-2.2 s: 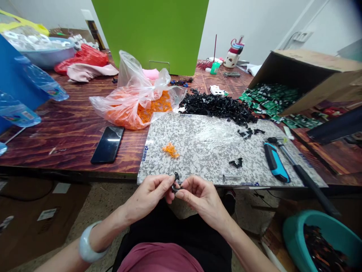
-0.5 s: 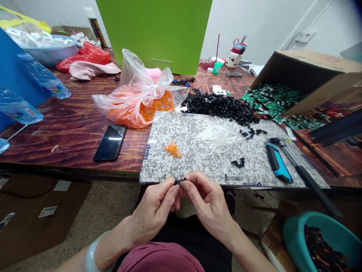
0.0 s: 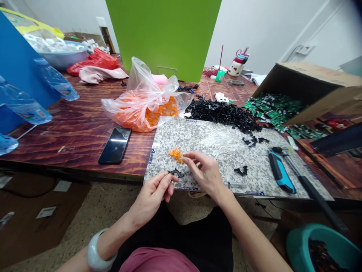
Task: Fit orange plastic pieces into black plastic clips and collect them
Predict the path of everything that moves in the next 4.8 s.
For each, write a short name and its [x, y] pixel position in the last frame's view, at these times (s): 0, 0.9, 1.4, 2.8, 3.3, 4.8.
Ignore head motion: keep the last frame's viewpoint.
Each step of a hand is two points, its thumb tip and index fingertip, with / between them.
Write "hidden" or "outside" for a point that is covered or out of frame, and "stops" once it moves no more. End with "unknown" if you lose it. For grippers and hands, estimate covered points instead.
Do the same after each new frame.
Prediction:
black plastic clip: [176, 173] [177, 173] [183, 174] [184, 180] [185, 178] [186, 182]
curved orange plastic piece: [177, 156] [192, 153] [193, 175] [191, 182] [188, 180] [187, 184]
left hand: [174, 175]/[178, 184] [174, 175]/[179, 183] [181, 176]/[184, 185] [183, 185]/[186, 196] [187, 184]/[189, 196] [186, 189]/[188, 201]
right hand: [184, 160]/[182, 160] [192, 147]/[191, 150] [199, 170]/[196, 173] [200, 181]/[198, 180] [197, 182]/[191, 178] [196, 186]/[192, 187]

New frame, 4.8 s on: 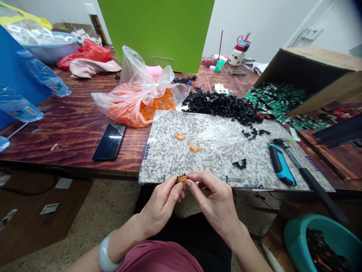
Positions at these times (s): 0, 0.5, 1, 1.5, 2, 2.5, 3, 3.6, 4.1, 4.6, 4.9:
black plastic clip: [180, 178] [182, 181] [183, 189] [184, 191] [185, 193] [186, 196] [187, 196] [185, 197] [174, 185] stops
curved orange plastic piece: [182, 179] [184, 183] [182, 191] [182, 193] [183, 195] [184, 198] [184, 199] [185, 200] [176, 187] [174, 186] [174, 185]
small mallet with black handle: [307, 174] [307, 174] [307, 174] [307, 174] [307, 174] [307, 174] [307, 174] [307, 174] [304, 163] [301, 175] [224, 211]
left hand: [181, 185]/[184, 197] [180, 188]/[182, 200] [180, 195]/[181, 205] [180, 198]/[180, 208] [182, 199]/[184, 206] [183, 203]/[182, 213] [183, 204]/[185, 210] [183, 204]/[182, 214] [172, 190]/[175, 199] stops
right hand: [191, 182]/[187, 182] [189, 187]/[187, 179] [186, 193]/[184, 193] [187, 197]/[185, 196] [185, 198]/[182, 193] [186, 200]/[185, 200] [188, 202]/[186, 199] [192, 203]/[189, 206] [288, 150]/[294, 148] [285, 157]/[281, 161] [215, 202]/[209, 202]

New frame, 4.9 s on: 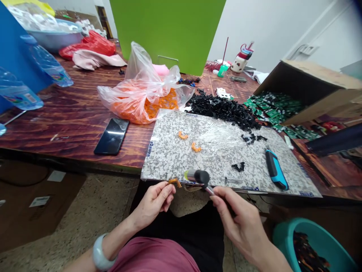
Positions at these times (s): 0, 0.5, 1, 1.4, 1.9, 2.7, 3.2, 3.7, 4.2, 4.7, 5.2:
black plastic clip: [174, 181] [174, 180] [172, 182] [172, 181] [173, 183] [196, 189] [208, 213] hidden hidden hidden hidden
black plastic clip: [238, 167] [238, 167] [238, 167] [238, 167] [238, 167] [238, 167] [238, 167] [238, 167] [236, 165] [203, 179] [192, 180]
curved orange plastic piece: [175, 182] [175, 182] [174, 184] [173, 182] [174, 184] [196, 192] [207, 215] hidden hidden hidden hidden
small mallet with black handle: [226, 208] [238, 224] [217, 208] [221, 213] [251, 194] [309, 186] stops
left hand: [174, 185]/[175, 195] [173, 185]/[175, 196] [173, 186]/[175, 195] [174, 186]/[173, 195] [175, 191]/[177, 196] [191, 197]/[197, 195] [210, 221]/[203, 234] [195, 211]/[198, 206] [203, 201]/[209, 200] [205, 181]/[210, 193] [190, 176]/[195, 182]
right hand: [216, 200]/[211, 200] [214, 207]/[207, 203] [207, 200]/[200, 194] [209, 205]/[201, 199] [239, 179]/[235, 173] [283, 169]/[279, 161] [211, 214]/[208, 217] outside [242, 161]/[242, 160] [213, 174]/[214, 173] [222, 150]/[220, 151]

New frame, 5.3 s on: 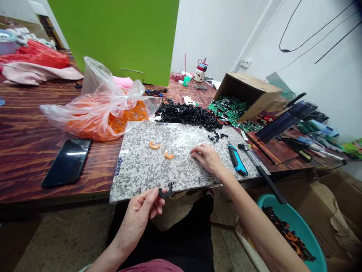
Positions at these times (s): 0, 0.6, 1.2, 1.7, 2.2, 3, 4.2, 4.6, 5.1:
black plastic clip: [166, 192] [164, 183] [165, 187] [166, 188] [165, 189] [166, 199] [166, 202] [162, 201] [164, 208]
thin white pin: [192, 154] [160, 189] [163, 195] [163, 197] [163, 197] hidden hidden hidden hidden
left hand: [159, 189]/[168, 193] [156, 184]/[167, 187] [162, 191]/[165, 206] [162, 190]/[162, 208] [160, 193]/[160, 209] [162, 202]/[158, 218] [169, 209]/[165, 230] [164, 201]/[163, 219] [165, 209]/[164, 226]
right hand: [193, 154]/[192, 154] [168, 195]/[166, 200] [166, 196]/[167, 206] [166, 201]/[164, 204] [168, 200]/[167, 205] [171, 205]/[171, 200] [166, 219]/[172, 221] [169, 220]/[168, 207] [166, 216]/[170, 219]

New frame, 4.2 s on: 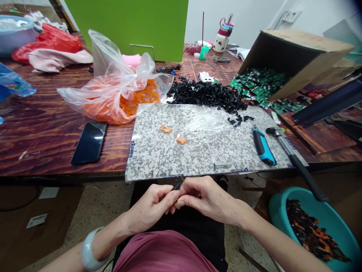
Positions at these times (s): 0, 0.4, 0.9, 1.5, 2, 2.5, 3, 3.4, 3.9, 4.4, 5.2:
black plastic clip: [178, 185] [174, 185] [176, 191] [181, 194] [173, 180] [166, 181] [161, 172] [163, 172] [168, 173] stops
curved orange plastic piece: [182, 141] [182, 141] [182, 141] [182, 141] [182, 141] [182, 141] [180, 141] [184, 136] [185, 153] [173, 174] [171, 174]
left hand: [180, 193]/[176, 212] [175, 185]/[175, 201] [176, 192]/[175, 207] [183, 194]/[179, 213] [175, 189]/[180, 199] [168, 187]/[172, 202] [158, 176]/[165, 183] [160, 173]/[162, 186] [166, 173]/[168, 187] [163, 173]/[174, 184] [170, 180]/[177, 187]
right hand: [177, 202]/[183, 204] [180, 204]/[179, 190] [177, 200]/[181, 202] [184, 186]/[179, 181] [178, 184]/[181, 181] [169, 181]/[173, 191] [181, 144]/[183, 140] [188, 141]/[186, 142] [190, 158]/[186, 151] [184, 174]/[180, 174] [183, 175]/[175, 172]

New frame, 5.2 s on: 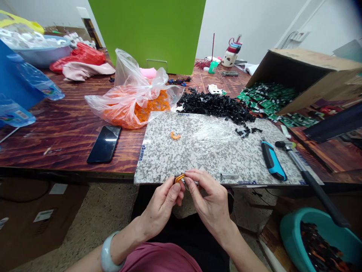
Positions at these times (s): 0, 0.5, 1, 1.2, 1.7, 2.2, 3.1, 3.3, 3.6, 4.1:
black plastic clip: [179, 177] [178, 177] [178, 181] [179, 186] [181, 189] [180, 192] [183, 192] [179, 185] [165, 183] [167, 183]
curved orange plastic piece: [180, 178] [179, 179] [179, 182] [180, 187] [180, 192] [179, 194] [184, 193] [181, 187] [167, 184] [167, 185]
small mallet with black handle: [307, 177] [307, 177] [307, 177] [307, 177] [307, 177] [307, 177] [307, 177] [307, 177] [302, 164] [284, 185]
left hand: [179, 184]/[185, 192] [179, 186]/[183, 195] [177, 188]/[181, 200] [178, 191]/[180, 206] [178, 197]/[178, 210] [177, 197]/[176, 212] [179, 200]/[177, 215] [174, 191]/[177, 201] [163, 187]/[166, 196] [164, 188]/[166, 198]
right hand: [191, 180]/[184, 177] [190, 182]/[182, 178] [188, 187]/[183, 179] [186, 189]/[181, 181] [184, 193]/[180, 191] [185, 194]/[180, 194] [187, 198]/[185, 196] [230, 157]/[229, 150] [285, 151]/[294, 152] [266, 165]/[262, 165]

